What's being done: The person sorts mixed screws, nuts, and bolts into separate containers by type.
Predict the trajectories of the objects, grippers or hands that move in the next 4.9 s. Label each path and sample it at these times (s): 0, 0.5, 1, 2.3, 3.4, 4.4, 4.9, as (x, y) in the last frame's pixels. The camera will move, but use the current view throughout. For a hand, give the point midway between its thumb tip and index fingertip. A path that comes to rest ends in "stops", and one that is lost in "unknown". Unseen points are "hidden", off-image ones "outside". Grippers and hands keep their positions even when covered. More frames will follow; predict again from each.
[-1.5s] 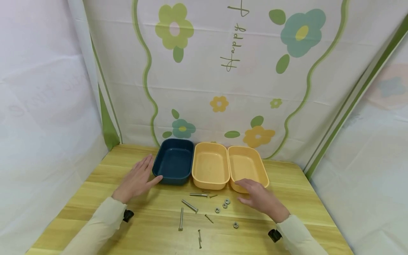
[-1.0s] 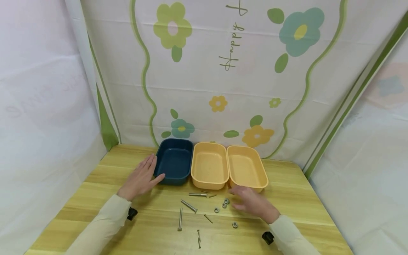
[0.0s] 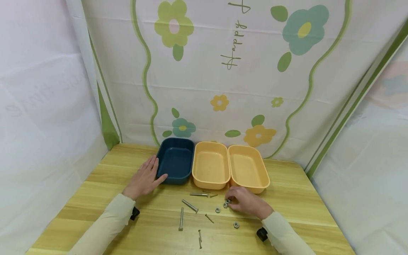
silver hex nut: (228, 202) (230, 203) (229, 199) (195, 174) (182, 165) (178, 172) (178, 172)
right hand: (227, 205) (229, 207) (229, 202) (193, 177) (178, 167) (204, 166) (220, 183)

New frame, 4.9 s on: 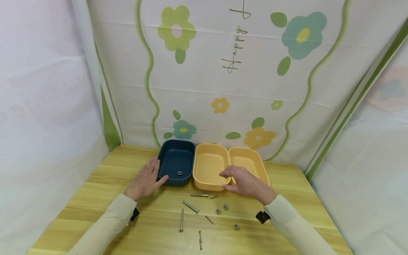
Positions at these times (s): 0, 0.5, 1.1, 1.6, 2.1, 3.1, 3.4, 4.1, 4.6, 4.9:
silver hex nut: (226, 207) (226, 207) (226, 206) (227, 207) (226, 199) (206, 178) (196, 173) (188, 166) (182, 168) (178, 169)
right hand: (220, 183) (225, 200) (224, 211) (227, 212) (226, 203) (204, 181) (195, 177) (185, 169) (182, 165) (187, 162)

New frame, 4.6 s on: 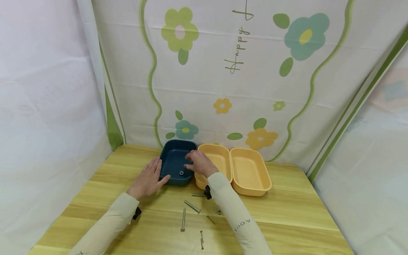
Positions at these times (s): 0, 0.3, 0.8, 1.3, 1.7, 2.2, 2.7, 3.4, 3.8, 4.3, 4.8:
silver hex nut: (238, 227) (238, 227) (238, 227) (238, 227) (238, 227) (238, 227) (237, 226) (235, 223) (223, 211) (211, 196) (199, 183)
right hand: (184, 165) (189, 162) (205, 166) (223, 187) (231, 201) (235, 219) (236, 232) (234, 228) (223, 216) (209, 201) (198, 188)

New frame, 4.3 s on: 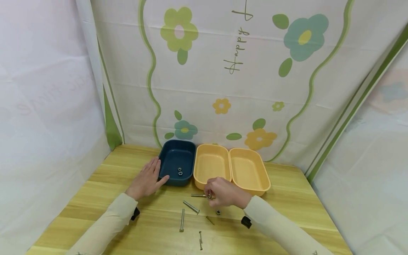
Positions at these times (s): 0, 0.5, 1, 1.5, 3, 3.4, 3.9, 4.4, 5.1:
silver hex nut: (210, 196) (198, 183) (189, 171) (188, 161) (184, 159) stops
right hand: (208, 202) (197, 188) (186, 176) (184, 164) (203, 166) (210, 177) (216, 196) (218, 210) (217, 216)

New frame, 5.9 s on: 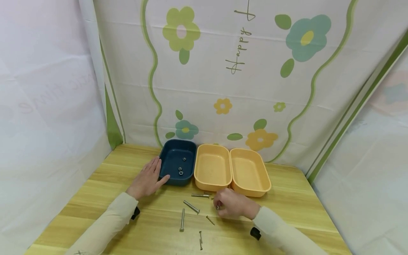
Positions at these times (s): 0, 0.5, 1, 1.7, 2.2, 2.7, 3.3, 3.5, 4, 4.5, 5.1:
silver hex nut: (218, 207) (212, 194) (203, 183) (190, 171) (189, 169) (189, 167) (189, 167) (189, 167) (189, 167) hidden hidden
right hand: (217, 212) (212, 199) (202, 187) (187, 175) (185, 165) (193, 161) (207, 170) (211, 177) (216, 194) (216, 202) (214, 202)

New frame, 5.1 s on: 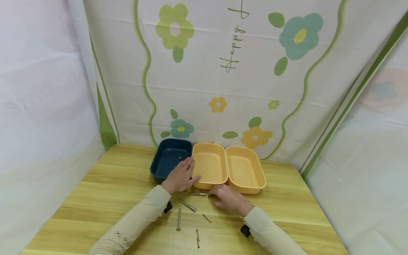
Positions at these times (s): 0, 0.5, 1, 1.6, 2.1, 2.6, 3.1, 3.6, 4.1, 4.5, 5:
small brass screw: (211, 196) (212, 200) (214, 202) (215, 189) (214, 173) (212, 163) (211, 159) (217, 165) stops
right hand: (210, 201) (211, 204) (216, 205) (217, 191) (214, 177) (212, 166) (210, 161) (211, 165) (214, 176) (210, 191) (205, 197)

